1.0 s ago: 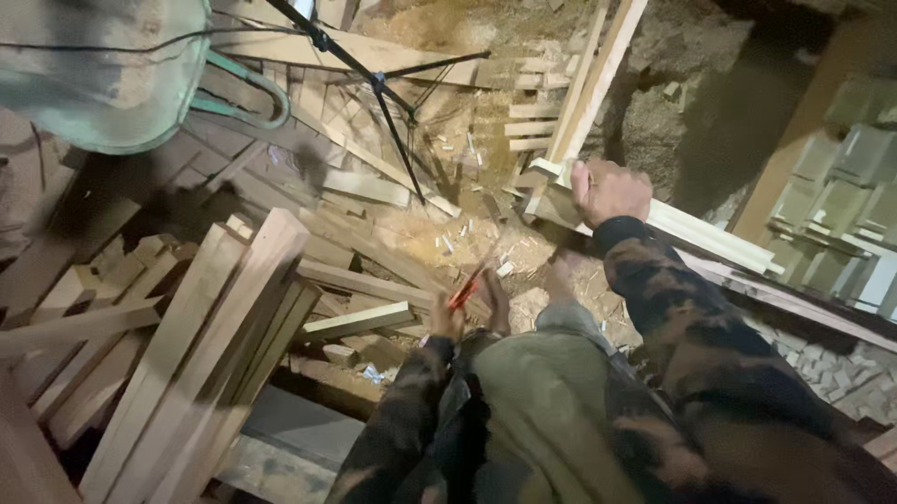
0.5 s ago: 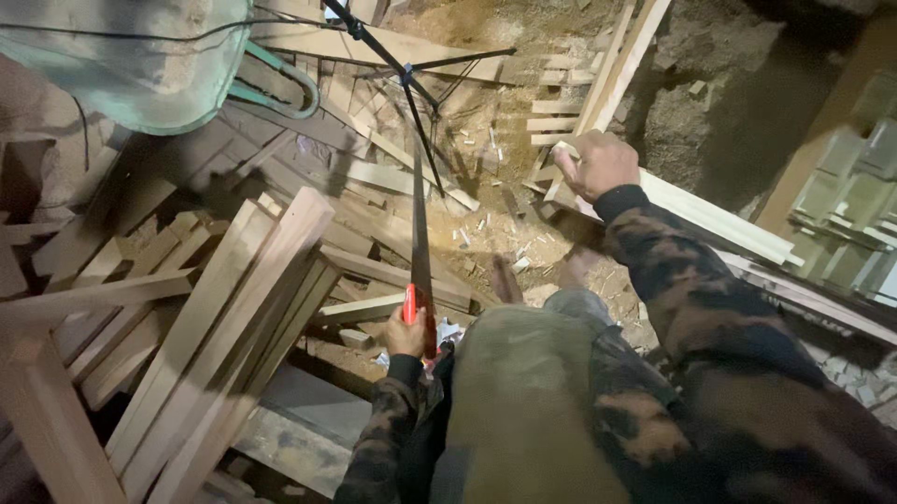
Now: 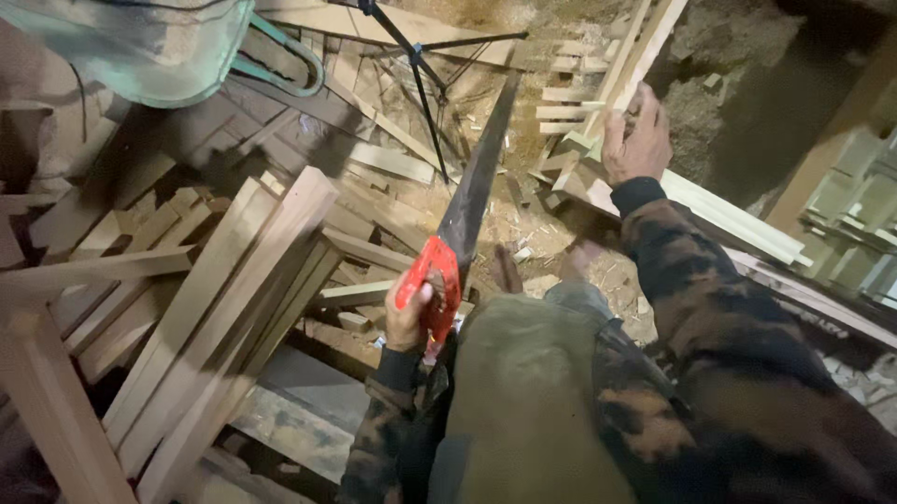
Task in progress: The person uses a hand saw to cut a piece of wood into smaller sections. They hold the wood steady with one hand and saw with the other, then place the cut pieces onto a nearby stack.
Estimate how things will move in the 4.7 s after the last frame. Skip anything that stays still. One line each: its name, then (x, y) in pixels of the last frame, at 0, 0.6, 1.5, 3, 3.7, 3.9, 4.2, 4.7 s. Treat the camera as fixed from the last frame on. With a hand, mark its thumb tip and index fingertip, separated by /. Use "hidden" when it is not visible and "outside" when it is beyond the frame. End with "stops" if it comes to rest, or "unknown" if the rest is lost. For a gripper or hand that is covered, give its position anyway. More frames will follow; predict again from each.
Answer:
hand saw with red handle: (462, 224) (516, 215) (540, 156) (449, 181) (456, 174) (461, 166) (464, 171) (452, 180)
cream grooved wooden piece: (690, 199) (698, 194) (695, 207) (770, 178) (728, 227) (703, 226) (808, 186) outside
left hand: (428, 292)/(431, 279) (418, 292)/(439, 289) (449, 215)/(464, 221) (380, 241)/(398, 244) (385, 232)/(405, 235) (387, 226)/(407, 231) (394, 225)/(412, 228) (391, 240)/(410, 241)
right hand: (616, 120)/(639, 93) (600, 175)/(636, 157) (596, 180)/(630, 162) (878, 168)/(825, 139) (826, 186)/(794, 162) (709, 230)/(716, 206) (708, 309)/(706, 260) outside

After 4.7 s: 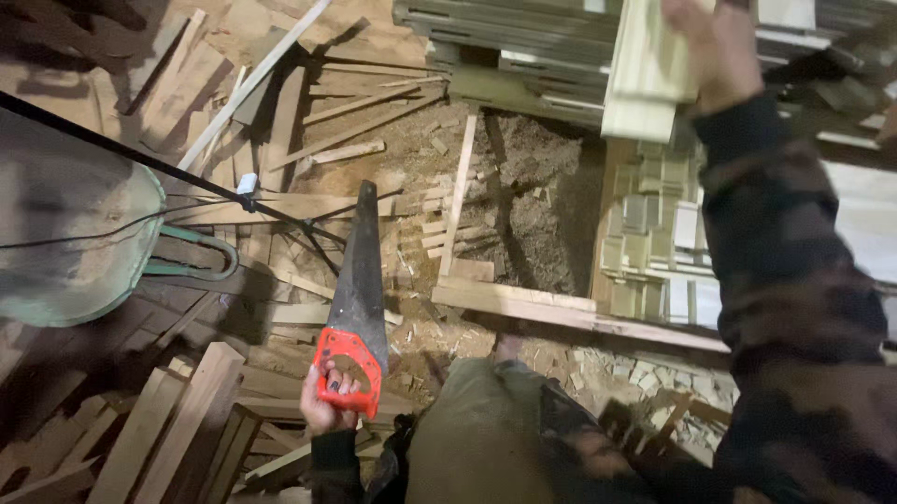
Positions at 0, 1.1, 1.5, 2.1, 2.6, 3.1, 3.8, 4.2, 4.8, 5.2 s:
hand saw with red handle: (356, 305) (344, 335) (357, 330) (382, 296) (370, 307) (358, 315) (378, 313) (396, 337) (411, 331) (409, 345)
white grooved wooden piece: hidden hidden hidden (818, 250) (758, 231) (670, 239) (519, 267) (522, 284) stops
left hand: (310, 371)/(328, 367) (314, 414)/(333, 402) (324, 400)/(339, 390) (330, 350)/(342, 348) (317, 367)/(331, 361) (311, 375)/(321, 370) (346, 398)/(353, 383) (389, 396)/(384, 376) (403, 403)/(397, 385) (389, 451)/(383, 417)
right hand: (644, 56)/(655, 52) (506, 19)/(514, 9) (508, 53)/(508, 41) (695, 265)/(718, 206) (636, 246)/(656, 188) (578, 260)/(597, 200) (459, 275)/(460, 234) (451, 272)/(467, 257) (453, 253)/(478, 266) (455, 252)/(474, 264)

